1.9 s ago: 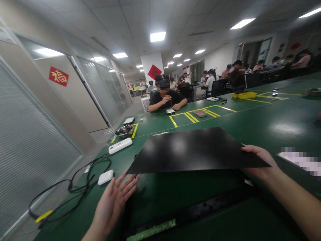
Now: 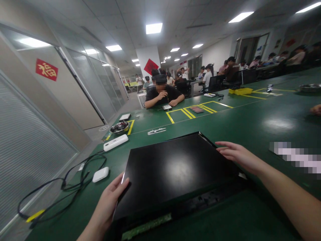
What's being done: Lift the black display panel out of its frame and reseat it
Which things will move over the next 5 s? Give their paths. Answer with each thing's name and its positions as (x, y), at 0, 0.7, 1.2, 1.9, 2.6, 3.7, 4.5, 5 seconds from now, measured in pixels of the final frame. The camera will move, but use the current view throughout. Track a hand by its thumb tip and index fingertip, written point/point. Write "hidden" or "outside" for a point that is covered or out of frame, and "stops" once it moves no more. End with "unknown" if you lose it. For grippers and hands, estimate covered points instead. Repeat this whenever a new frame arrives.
left hand: (131, 181)/(130, 170) (128, 183)/(129, 172) (129, 182)/(130, 171) (131, 183)/(130, 173) (133, 185)/(131, 174) (133, 185)/(131, 175) stops
right hand: (220, 152)/(214, 145) (220, 153)/(214, 151) (220, 150)/(216, 151) (220, 153)/(215, 153) (218, 154)/(214, 153) (212, 164)/(205, 155) stops

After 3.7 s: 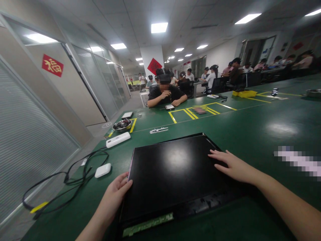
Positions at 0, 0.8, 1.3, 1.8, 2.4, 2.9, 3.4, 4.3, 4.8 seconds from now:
left hand: (134, 183)/(133, 172) (137, 180)/(132, 172) (134, 179)/(132, 174) (134, 179)/(133, 174) (136, 189)/(127, 175) (135, 197)/(131, 172) (124, 221)/(140, 193) unknown

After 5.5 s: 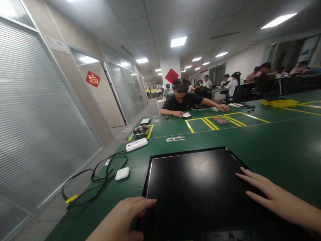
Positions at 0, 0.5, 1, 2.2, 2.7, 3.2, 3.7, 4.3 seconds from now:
left hand: (134, 240)/(157, 203) outside/(161, 210) outside/(161, 212) (145, 193)/(151, 185) (146, 187)/(147, 179) (151, 188)/(149, 176) (150, 189)/(151, 181) (148, 194)/(148, 177)
right hand: (246, 192)/(236, 176) (246, 192)/(236, 176) (246, 193)/(237, 176) (244, 191)/(235, 174) (245, 188)/(237, 173) (246, 188)/(236, 173) (245, 189)/(236, 173) (251, 171)/(249, 169)

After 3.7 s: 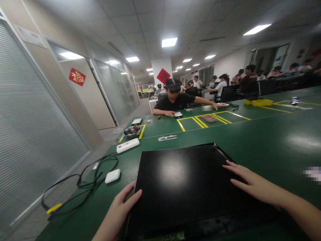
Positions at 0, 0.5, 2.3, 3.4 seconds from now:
black display panel: (189, 185) (188, 178) (270, 139) (254, 142)
left hand: (142, 189)/(143, 181) (139, 194)/(139, 177) (145, 190)/(142, 183) (146, 197)/(151, 195)
right hand: (230, 180)/(223, 167) (235, 163)/(233, 162) (269, 153)/(271, 152) (263, 156)/(266, 155)

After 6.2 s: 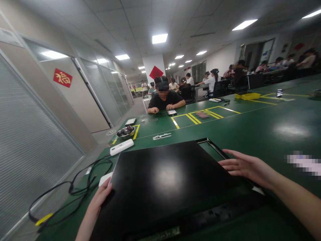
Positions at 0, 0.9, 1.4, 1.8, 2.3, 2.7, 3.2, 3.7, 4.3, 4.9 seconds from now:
black display panel: (166, 184) (177, 181) (180, 180) (181, 179) (182, 176) (182, 176) (183, 177) stops
left hand: (113, 176)/(119, 174) (129, 180)/(125, 172) (137, 187)/(130, 175) (138, 186)/(130, 175) (134, 188)/(133, 176) (134, 185)/(133, 177) (137, 188)/(135, 178) stops
right hand: (230, 154)/(222, 151) (232, 153)/(229, 154) (232, 157)/(232, 159) (231, 158)/(232, 160) (232, 159)/(232, 159) (232, 158)/(232, 158) (233, 158)/(231, 159) stops

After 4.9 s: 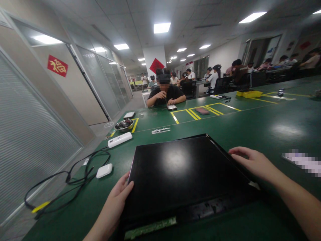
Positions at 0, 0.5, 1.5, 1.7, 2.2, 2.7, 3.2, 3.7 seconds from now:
left hand: (137, 180)/(135, 171) (137, 182)/(136, 172) (138, 188)/(138, 173) (134, 187)/(135, 174) (133, 189)/(132, 177) (130, 184)/(136, 169) (131, 179)/(131, 170) (132, 177)/(132, 169)
right hand: (232, 155)/(228, 155) (228, 164)/(223, 159) (228, 164)/(224, 160) (229, 164)/(225, 160) (229, 160)/(225, 158) (226, 151)/(222, 150) (222, 152)/(220, 147) (222, 163)/(217, 156)

